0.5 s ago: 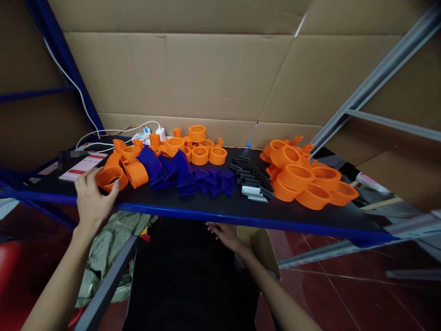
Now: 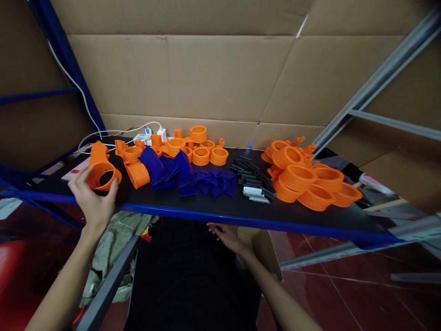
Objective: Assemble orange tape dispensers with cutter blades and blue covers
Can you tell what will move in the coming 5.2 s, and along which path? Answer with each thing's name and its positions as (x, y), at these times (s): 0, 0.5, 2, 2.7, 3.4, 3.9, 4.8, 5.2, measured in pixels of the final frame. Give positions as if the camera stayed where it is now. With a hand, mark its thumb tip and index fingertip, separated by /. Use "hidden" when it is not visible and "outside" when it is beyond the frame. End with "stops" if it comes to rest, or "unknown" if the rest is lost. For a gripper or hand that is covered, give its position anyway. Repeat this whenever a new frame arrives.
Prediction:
orange tape dispenser body: (101, 170) (146, 200) (195, 258) (188, 263) (185, 258) (188, 267) (183, 261) (183, 259)
serrated metal blade: hidden hidden hidden (256, 195) (205, 212) (199, 216) (197, 211) (197, 210)
left hand: (116, 179)/(93, 165) (153, 219)/(135, 201) (203, 217)/(207, 213) (196, 221)/(199, 220) (192, 219)/(195, 214) (197, 225)/(200, 221) (190, 218)/(192, 219) (190, 218)/(193, 218)
right hand: (212, 224)/(207, 224) (204, 237)/(198, 233) (257, 194)/(254, 193) (257, 192)/(257, 192) (213, 213)/(210, 213) (206, 218)/(202, 216) (261, 183)/(254, 179) (261, 181)/(254, 177)

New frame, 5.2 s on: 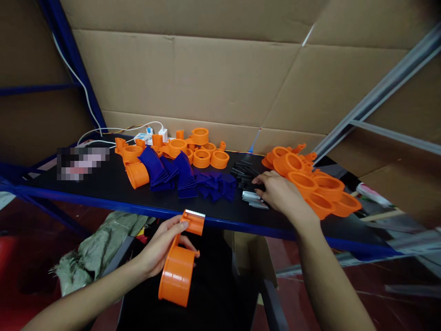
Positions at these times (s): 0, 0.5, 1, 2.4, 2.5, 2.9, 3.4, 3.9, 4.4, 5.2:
orange tape dispenser body: (179, 263) (188, 267) (192, 271) (169, 270) (168, 270) (170, 263) (174, 266) (170, 271) (173, 271) (193, 264)
serrated metal blade: (195, 213) (194, 214) (195, 215) (182, 213) (181, 213) (171, 208) (174, 211) (172, 212) (174, 212) (184, 206)
black plastic strip: hidden (202, 221) (194, 220) (184, 219) (183, 219) (174, 213) (176, 217) (176, 217) (174, 220) (184, 214)
small blue end cap: hidden hidden hidden hidden (214, 175) (199, 207) (188, 212) (185, 218) (186, 222) (199, 216)
left hand: (188, 221)/(191, 221) (192, 225)/(194, 222) (193, 227)/(193, 219) (180, 216)/(190, 224) (179, 215)/(189, 223) (171, 212)/(179, 213) (175, 216)/(175, 216) (174, 216)/(178, 224) (182, 226)/(181, 222) (174, 218)/(184, 207)
right hand: (260, 186)/(254, 182) (210, 226)/(203, 223) (202, 223)/(197, 222) (211, 179)/(208, 170) (211, 175)/(207, 164) (202, 208)/(194, 189) (185, 218)/(183, 204) (181, 229)/(181, 205) (190, 231)/(181, 206) (199, 224)/(192, 199)

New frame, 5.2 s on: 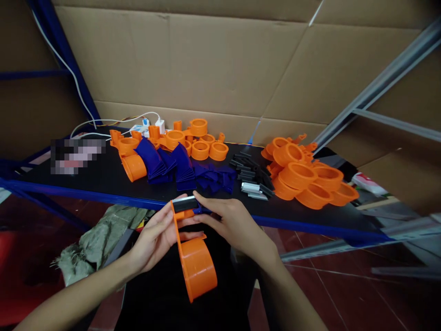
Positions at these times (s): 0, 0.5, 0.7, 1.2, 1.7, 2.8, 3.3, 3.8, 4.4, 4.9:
orange tape dispenser body: (194, 255) (179, 248) (179, 246) (157, 243) (164, 229) (176, 233) (175, 234) (177, 237) (164, 233) (163, 259)
serrated metal blade: (183, 199) (173, 200) (168, 198) (155, 187) hidden hidden hidden hidden (148, 231) (146, 257)
black plastic strip: (184, 206) (177, 206) (172, 202) hidden hidden hidden hidden hidden hidden hidden
small blue end cap: (199, 208) (186, 208) (182, 203) (141, 198) (146, 193) (152, 202) (152, 202) (152, 207) (152, 256) (145, 290)
curved blue cover: hidden hidden hidden hidden (163, 160) (182, 210) (183, 211) (183, 211) (188, 239) (187, 261)
left hand: (174, 210)/(184, 199) (173, 214)/(178, 198) (163, 209)/(175, 195) (139, 191)/(170, 184) (147, 187)/(168, 187) (154, 199)/(158, 192) (153, 199)/(159, 193) (161, 207)/(156, 193) (174, 260)/(160, 205) (170, 296)/(170, 229)
right hand: (199, 215)/(192, 191) (174, 258)/(180, 243) (178, 245)/(181, 240) (175, 205)/(176, 218) (153, 149)/(154, 152) (182, 223)/(174, 194) (181, 224)/(173, 196) (183, 227)/(174, 196) (183, 223)/(185, 215) (188, 242)/(196, 231)

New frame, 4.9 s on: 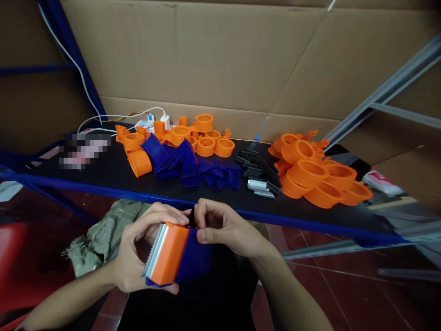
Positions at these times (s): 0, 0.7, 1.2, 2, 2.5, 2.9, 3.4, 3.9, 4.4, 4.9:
orange tape dispenser body: (170, 254) (228, 173) (260, 137) (254, 141) stops
small blue end cap: (154, 283) (194, 160) (240, 132) hidden hidden hidden hidden hidden hidden hidden
curved blue cover: (194, 257) (215, 156) (250, 130) hidden hidden (246, 133) stops
orange tape dispenser body: (201, 123) (201, 123) (201, 123) (202, 121) (213, 106) (195, 202) (179, 242) (177, 246) (178, 247) (179, 252)
serrated metal blade: hidden hidden hidden hidden hidden hidden hidden (256, 186) (255, 184) (226, 196)
left hand: (179, 290)/(179, 224) (160, 196)/(173, 181) (190, 214)/(207, 222) (198, 223)/(211, 232) (196, 220)/(209, 228) (170, 203)/(185, 185) (186, 206)/(193, 203) (191, 208)/(195, 206) (192, 210)/(196, 209) (195, 212)/(198, 210)
right hand: (197, 238)/(204, 227) (232, 159)/(223, 151) (257, 129)/(263, 121) (211, 127)/(209, 116) (220, 110)/(221, 108) (211, 212)/(216, 208) (217, 198)/(213, 199) (266, 187)/(260, 183) (264, 180)/(262, 181) (233, 192)/(223, 193)

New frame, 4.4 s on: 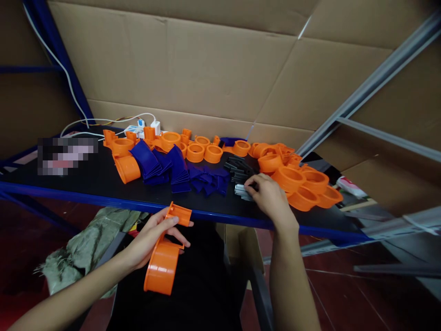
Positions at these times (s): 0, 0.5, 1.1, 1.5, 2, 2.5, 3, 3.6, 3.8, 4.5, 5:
orange tape dispenser body: (163, 256) (165, 260) (169, 260) (171, 259) (169, 263) (165, 259) (164, 257) (165, 258) (165, 258) (177, 249) (177, 249)
serrated metal blade: (241, 188) (213, 202) (192, 214) (187, 212) (180, 210) (183, 208) (183, 208) (184, 209) (183, 208) (170, 200) (172, 200)
black plastic strip: hidden hidden hidden hidden hidden hidden hidden (240, 175) (239, 175) (176, 206) (171, 205)
left hand: (180, 216)/(184, 215) (182, 218)/(186, 216) (184, 220)/(189, 215) (185, 221)/(188, 217) (179, 216)/(187, 213) (177, 212)/(186, 215) (178, 211)/(184, 214) (178, 213)/(187, 217) (177, 212)/(186, 216) (174, 212)/(178, 204) (173, 214)/(175, 202)
right hand: (249, 185)/(247, 186) (220, 197)/(210, 198) (196, 212)/(192, 212) (191, 212)/(190, 214) (183, 210)/(182, 211) (199, 185)/(196, 179) (146, 163)/(146, 160) (243, 178)/(239, 172) (242, 176)/(239, 172) (180, 207)/(173, 200) (180, 210)/(174, 208)

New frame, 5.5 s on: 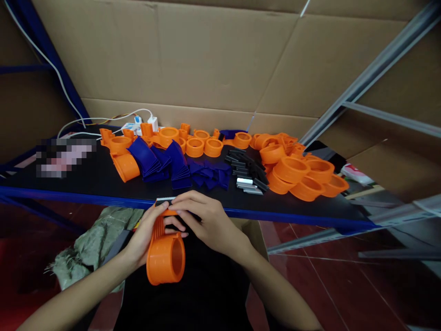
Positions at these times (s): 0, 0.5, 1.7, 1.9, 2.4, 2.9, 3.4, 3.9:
small blue end cap: hidden (223, 176) (188, 199) (179, 200) (177, 198) (177, 199) (175, 203) (175, 209)
left hand: (170, 204)/(175, 205) (172, 203)/(181, 210) (167, 203)/(178, 211) (165, 203)/(175, 208) (167, 204)/(172, 205) (167, 203)/(174, 207) (169, 207)/(172, 210) (173, 215)/(168, 206)
right hand: (182, 209)/(169, 209) (220, 178)/(223, 172) (192, 209)/(186, 187) (182, 209)/(175, 191) (172, 202)/(171, 197) (171, 203)/(172, 196) (171, 210)/(170, 197) (171, 220)/(169, 196)

